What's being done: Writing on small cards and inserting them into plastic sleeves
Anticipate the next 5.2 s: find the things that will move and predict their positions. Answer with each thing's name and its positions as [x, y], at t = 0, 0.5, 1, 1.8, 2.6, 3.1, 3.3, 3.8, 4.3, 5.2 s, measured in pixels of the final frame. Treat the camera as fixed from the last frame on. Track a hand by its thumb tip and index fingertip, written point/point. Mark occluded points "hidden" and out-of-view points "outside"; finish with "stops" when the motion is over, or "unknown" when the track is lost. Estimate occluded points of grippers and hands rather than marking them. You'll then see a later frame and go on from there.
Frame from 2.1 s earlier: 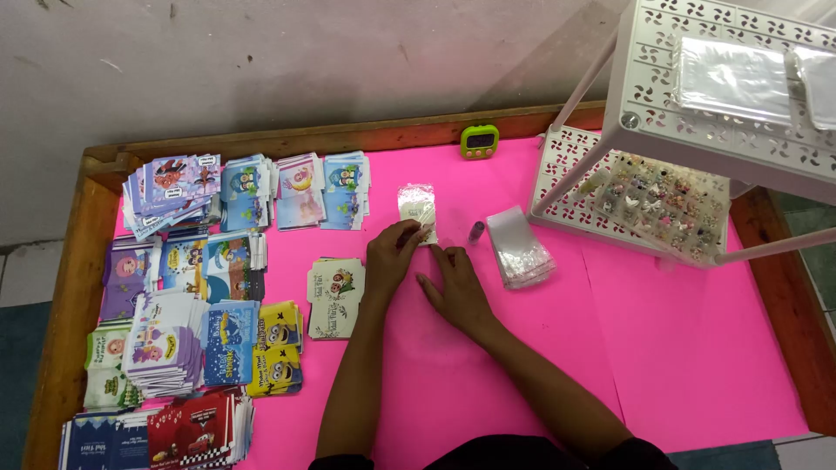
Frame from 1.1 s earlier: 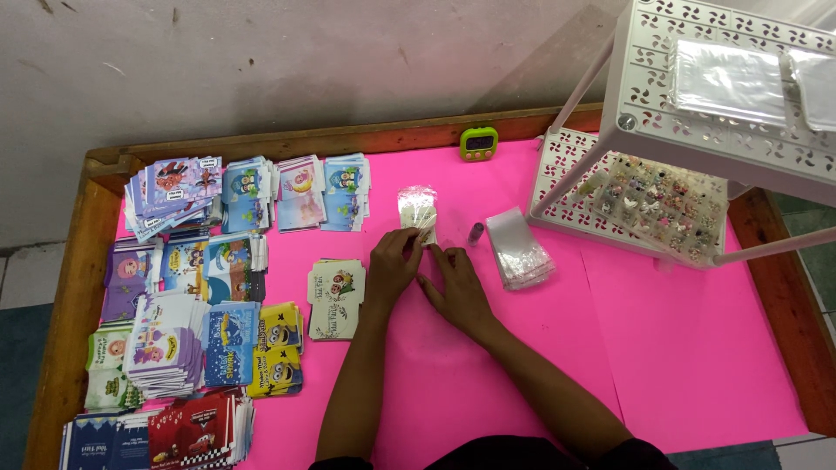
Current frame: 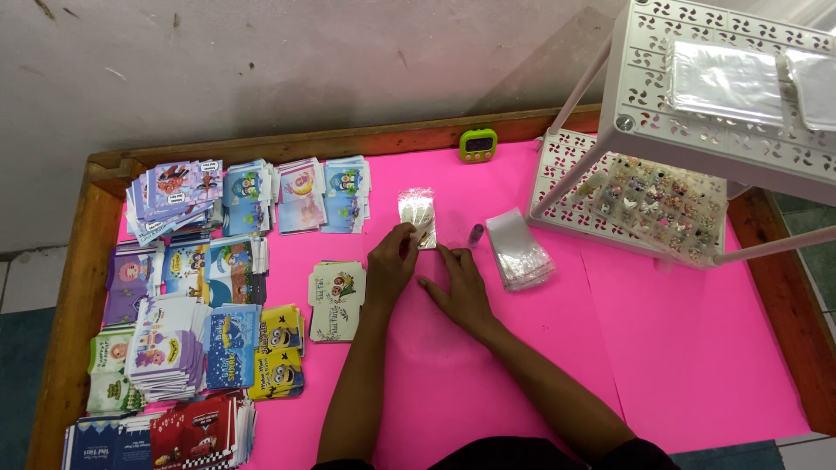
left hand: [412, 238]/[415, 230] [428, 252]/[426, 239] [418, 236]/[418, 234] [427, 239]/[422, 222] [402, 239]/[398, 214] [420, 249]/[413, 228] [424, 249]/[411, 228] [430, 247]/[410, 224] [375, 268]/[356, 257] [366, 287]/[359, 293]
right hand: [421, 279]/[439, 247] [425, 280]/[438, 246] [421, 277]/[439, 246] [423, 277]/[442, 241] [422, 268]/[437, 238] [427, 265]/[437, 240] [429, 265]/[437, 241] [430, 266]/[438, 239] [441, 311]/[448, 288] [441, 309]/[448, 288]

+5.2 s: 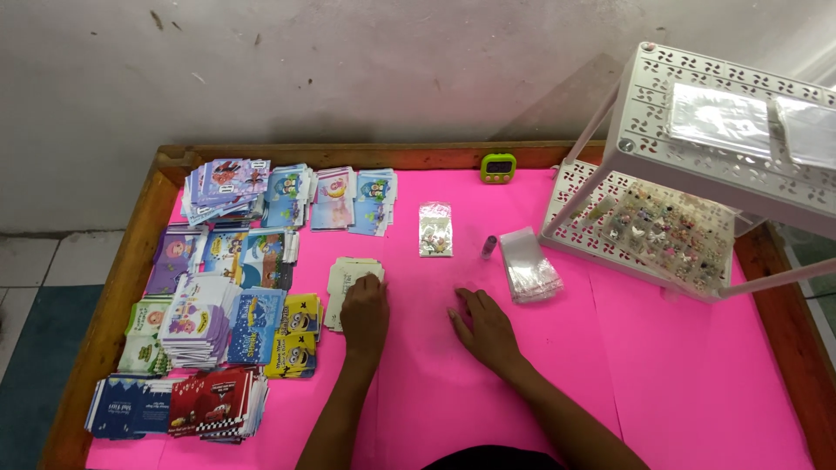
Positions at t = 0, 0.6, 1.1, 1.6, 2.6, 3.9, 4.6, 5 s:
die-cut paper card with white back: [354, 294] [451, 317] [443, 295] stops
small purple glue stick: [489, 245] [489, 245] [489, 245] [489, 245] [485, 298] [474, 333] [473, 287] [464, 283]
left hand: [383, 283]/[376, 288] [456, 292]/[448, 283] [431, 279]/[422, 260] [455, 298]/[454, 288] [449, 296]/[451, 288] [447, 300]/[451, 295] stops
right hand: [450, 311]/[459, 293] [470, 298]/[467, 289] [472, 290]/[473, 287] [471, 296]/[479, 291] [479, 302]/[480, 289] [455, 329]/[459, 321] [457, 283]/[463, 277] [448, 279]/[455, 273]

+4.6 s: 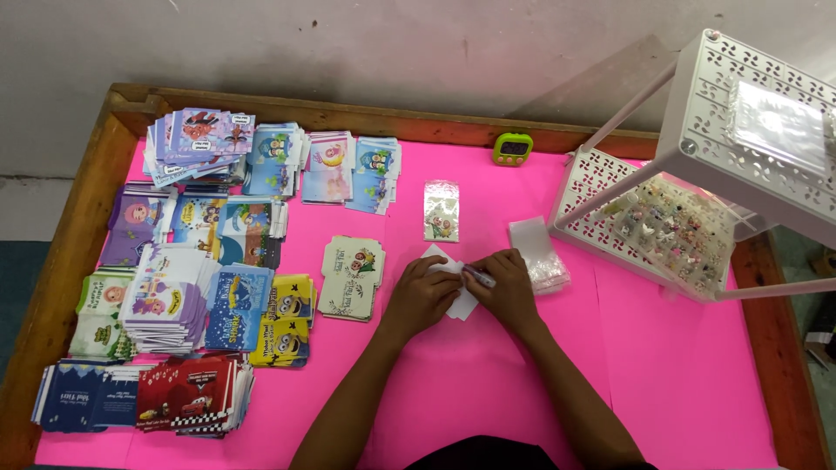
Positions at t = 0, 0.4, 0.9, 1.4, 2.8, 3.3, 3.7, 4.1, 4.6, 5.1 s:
small purple glue stick: [479, 275] [471, 271] [482, 317] [494, 306] [479, 279] [480, 325] [482, 317] [477, 274] [467, 265] [479, 321]
left hand: [457, 290]/[460, 286] [457, 291]/[460, 286] [457, 291]/[459, 287] [456, 291]/[458, 288] [457, 292]/[460, 287] [457, 291]/[456, 288] [453, 285]/[449, 270] stops
right hand: [466, 272]/[473, 266] [458, 267]/[466, 262] [471, 311]/[477, 307] [482, 299]/[490, 295] [468, 276]/[474, 271] [463, 326]/[469, 316] [469, 315]/[474, 308] [465, 270]/[472, 264] [458, 262]/[464, 257] [469, 316]/[472, 310]

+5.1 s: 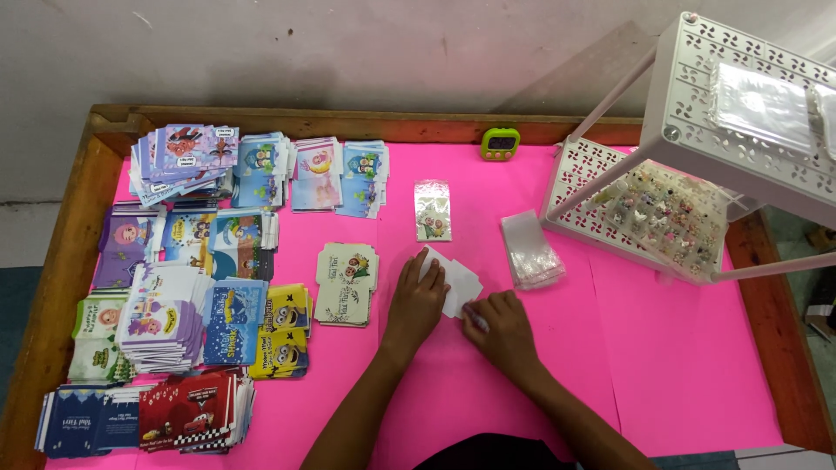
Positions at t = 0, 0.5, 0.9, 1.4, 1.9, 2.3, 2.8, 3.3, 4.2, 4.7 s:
small purple glue stick: [477, 319] [479, 316] [480, 286] [467, 271] [481, 289] [480, 317] [481, 312] [463, 267] [491, 234] [499, 219]
left hand: [449, 284]/[443, 270] [448, 284]/[444, 269] [448, 284]/[444, 269] [449, 283]/[443, 268] [447, 284]/[442, 269] [448, 285]/[442, 269] [447, 285]/[442, 269] [449, 284]/[442, 268] [452, 295]/[461, 287] [468, 330]/[458, 281]
right hand: [466, 315]/[469, 309] [465, 312]/[471, 307] [466, 282]/[476, 278] [457, 269]/[465, 264] [470, 286]/[479, 280] [467, 318]/[474, 309] [471, 310]/[477, 305] [453, 265]/[461, 260] [494, 228]/[503, 220] [487, 228]/[509, 208]

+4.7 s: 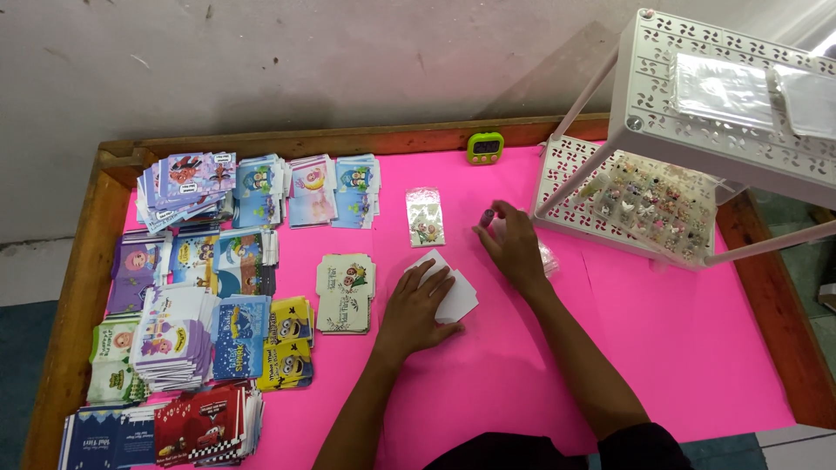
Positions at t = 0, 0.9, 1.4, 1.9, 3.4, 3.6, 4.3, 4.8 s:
left hand: [463, 328]/[451, 280] [449, 310]/[451, 286] [449, 313]/[454, 309] [452, 313]/[460, 306] [450, 315]/[459, 301] [449, 316]/[458, 302] [439, 320]/[456, 300] [439, 320]/[454, 295]
right hand: [475, 227]/[495, 206] [463, 294]/[468, 289] [470, 288]/[475, 283] [473, 292]/[481, 283] [474, 294]/[481, 280] [480, 289]/[487, 276] [452, 317]/[467, 323] [461, 313]/[471, 320]

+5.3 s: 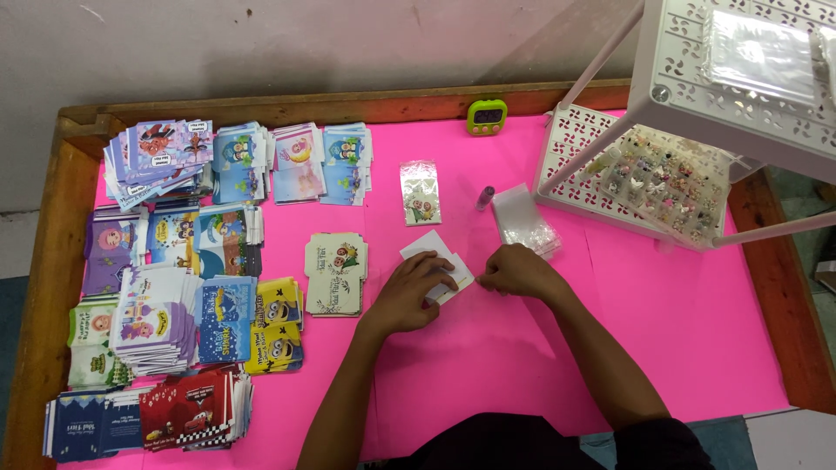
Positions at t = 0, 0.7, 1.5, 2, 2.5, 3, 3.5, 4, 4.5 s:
die-cut paper card with white back: [436, 266] [435, 267] [435, 266] [436, 266] [433, 284] stops
left hand: [435, 309]/[450, 292] [436, 304]/[450, 283] [436, 304]/[450, 282] [435, 304]/[454, 273] [436, 274]/[436, 263] [442, 273]/[447, 261] [440, 274]/[450, 269] [444, 280]/[452, 269] [433, 287]/[442, 270]
right hand: [482, 287]/[491, 292] [455, 301]/[466, 308] [453, 308]/[460, 312] [484, 277]/[491, 282] [458, 278]/[463, 246] [457, 281]/[457, 260] [474, 272]/[464, 265] [474, 279]/[457, 264] [477, 282]/[465, 268]

